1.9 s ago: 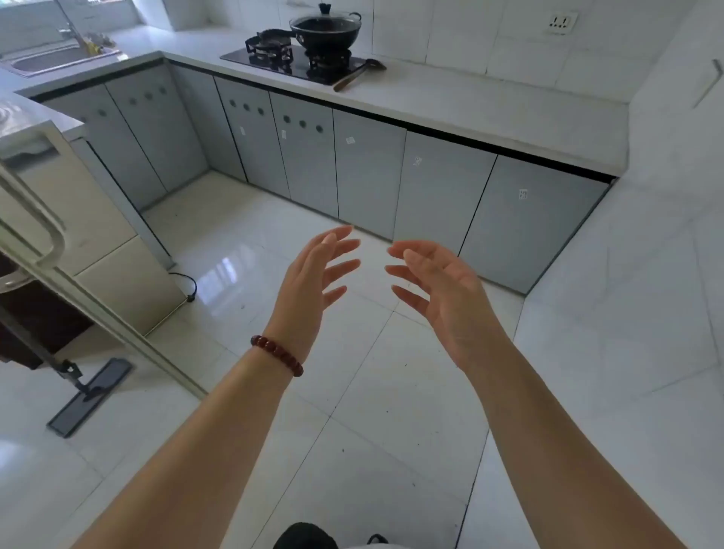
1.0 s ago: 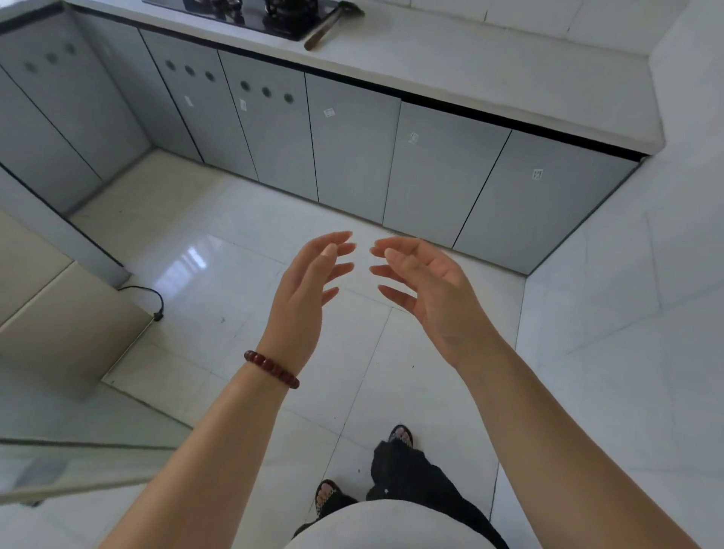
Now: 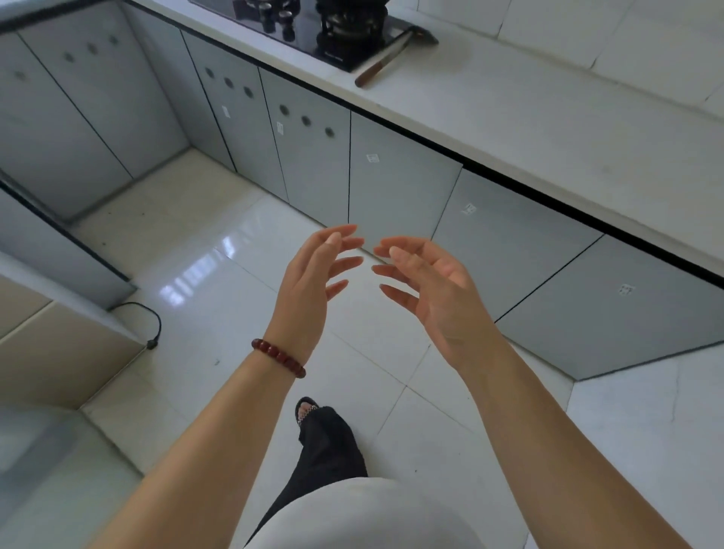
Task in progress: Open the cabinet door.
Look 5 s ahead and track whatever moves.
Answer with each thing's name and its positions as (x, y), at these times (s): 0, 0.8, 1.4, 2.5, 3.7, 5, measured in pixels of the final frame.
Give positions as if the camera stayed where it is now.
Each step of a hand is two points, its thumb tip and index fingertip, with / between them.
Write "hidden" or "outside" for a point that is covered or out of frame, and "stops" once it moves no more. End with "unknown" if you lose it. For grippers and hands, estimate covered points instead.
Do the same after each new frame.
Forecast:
left hand: (335, 236)/(359, 231) (211, 58)/(233, 63) outside outside outside outside
right hand: (389, 252)/(380, 244) (245, 53)/(240, 55) outside outside outside outside

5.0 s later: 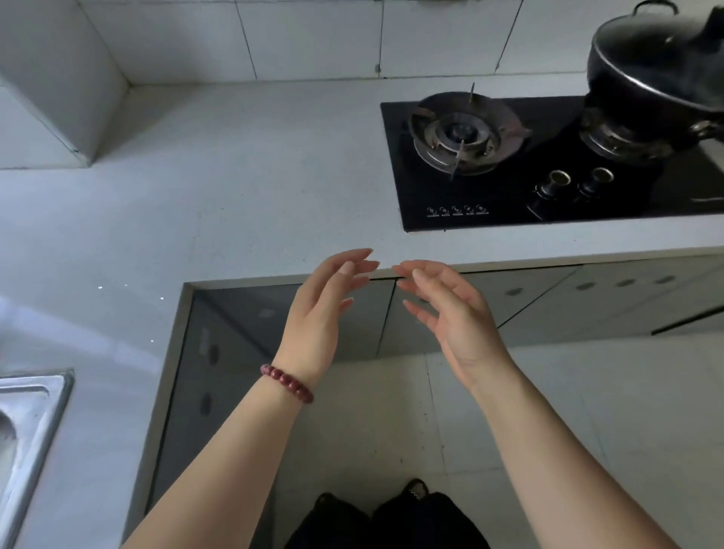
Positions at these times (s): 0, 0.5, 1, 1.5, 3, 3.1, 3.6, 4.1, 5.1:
grey cabinet door with black trim: (283, 324) (283, 324) (283, 324) (283, 324) (305, 316) (305, 319) (307, 325) (310, 332) (318, 343)
left hand: (351, 260)/(378, 249) (370, 308)/(385, 297) (368, 321)/(378, 308) (365, 331)/(377, 317) (357, 327)/(368, 310) (357, 327)/(365, 308) (375, 320)/(380, 292) (378, 321)/(382, 294) (382, 330)/(382, 300)
right hand: (409, 274)/(400, 268) (395, 311)/(390, 311) (391, 325)/(388, 313) (393, 325)/(393, 309) (381, 320)/(379, 297) (382, 323)/(379, 301) (383, 334)/(381, 305) (402, 326)/(407, 302) (427, 304)/(406, 291)

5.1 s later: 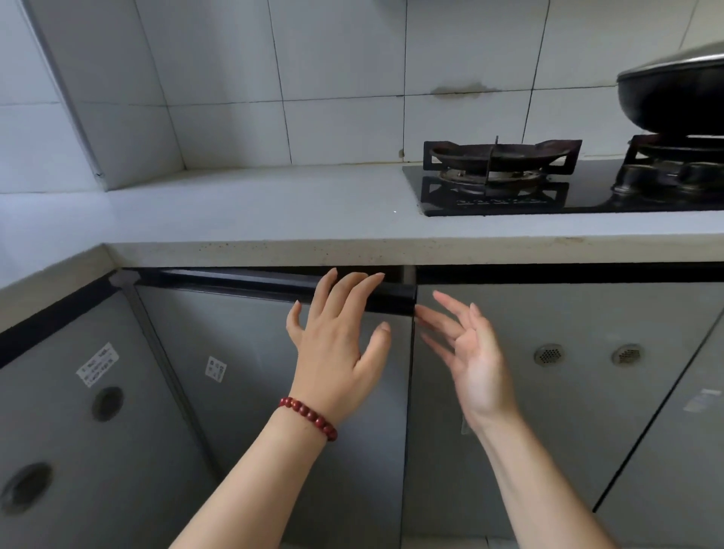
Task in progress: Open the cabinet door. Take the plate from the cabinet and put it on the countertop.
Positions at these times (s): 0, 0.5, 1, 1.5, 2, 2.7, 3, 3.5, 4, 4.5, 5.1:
grey cabinet door with black trim: (283, 408) (312, 459) (286, 484) (255, 495) (198, 542) outside outside (81, 438) stops
left hand: (381, 321)/(384, 270) (330, 364)/(316, 312) (268, 482)/(295, 376) outside/(166, 469) outside unknown
right hand: (469, 306)/(430, 292) (468, 337)/(416, 329) (446, 385)/(380, 382) (389, 454)/(297, 463) (260, 542)/outside outside outside (178, 511)/outside (323, 407)/(255, 409) (350, 368)/(319, 378) (314, 324)/(293, 328)

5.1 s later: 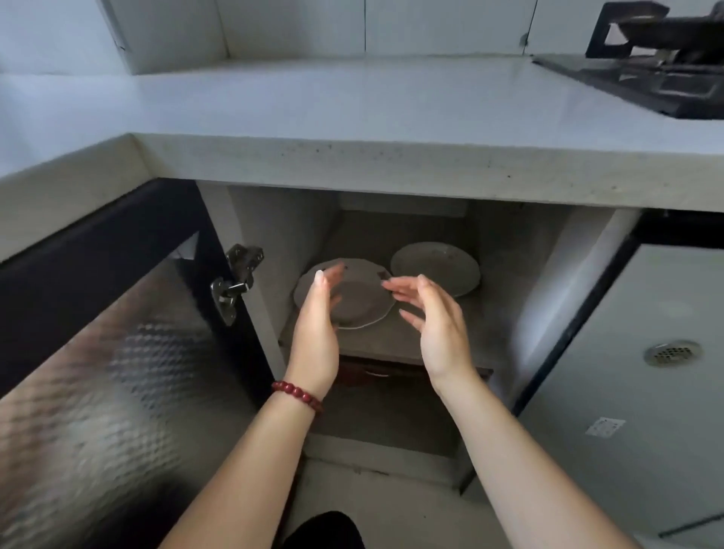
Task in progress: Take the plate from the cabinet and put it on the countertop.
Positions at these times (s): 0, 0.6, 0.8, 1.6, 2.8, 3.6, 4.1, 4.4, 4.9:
white plate with red floral pattern: (351, 293) (351, 293) (351, 293) (346, 293) (355, 308) (365, 318) (368, 324) (369, 328) (376, 332)
left hand: (318, 274)/(346, 260) (293, 288)/(325, 281) (287, 290)/(318, 285) (277, 295)/(303, 290) (285, 301)/(307, 298) (288, 306)/(306, 309) (276, 301)/(296, 307) (280, 302)/(300, 310) (283, 302)/(304, 309)
right hand: (420, 281)/(389, 283) (403, 293)/(378, 291) (405, 295)/(387, 289) (405, 294)/(397, 289) (425, 296)/(409, 296) (437, 300)/(421, 300) (436, 301)/(421, 302) (439, 303)/(424, 303) (445, 305)/(429, 302)

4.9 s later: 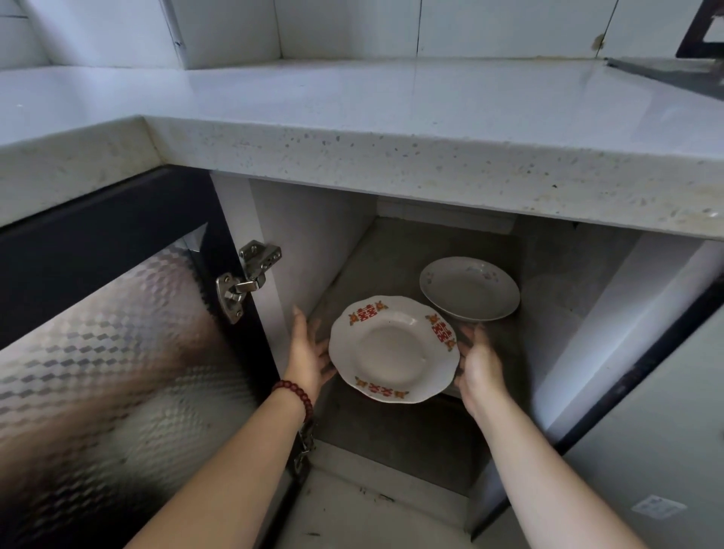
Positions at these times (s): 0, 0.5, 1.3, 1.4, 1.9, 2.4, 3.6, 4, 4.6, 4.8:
white plate with red floral pattern: (394, 349) (391, 346) (357, 441) (339, 454) hidden hidden hidden hidden hidden hidden
left hand: (296, 305)/(321, 314) (260, 269)/(301, 297) outside/(122, 350) unknown
right hand: (473, 329)/(456, 324) (481, 300)/(467, 307) (568, 287)/(518, 318) (592, 263)/(525, 301) unknown

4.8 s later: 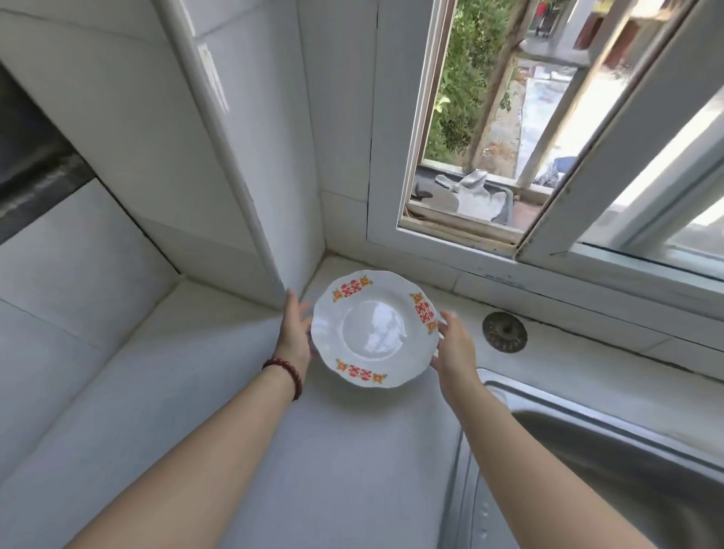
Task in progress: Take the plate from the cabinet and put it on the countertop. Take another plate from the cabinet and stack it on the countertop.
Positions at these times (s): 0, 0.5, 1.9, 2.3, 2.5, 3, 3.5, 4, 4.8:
white plate with red floral pattern: (374, 328) (373, 317) (381, 312) (381, 312) (381, 312) (381, 312) hidden hidden hidden
left hand: (292, 289)/(314, 298) (295, 280)/(315, 288) outside/(410, 495) unknown
right hand: (442, 321)/(434, 328) (441, 305)/(425, 304) outside/(543, 496) unknown

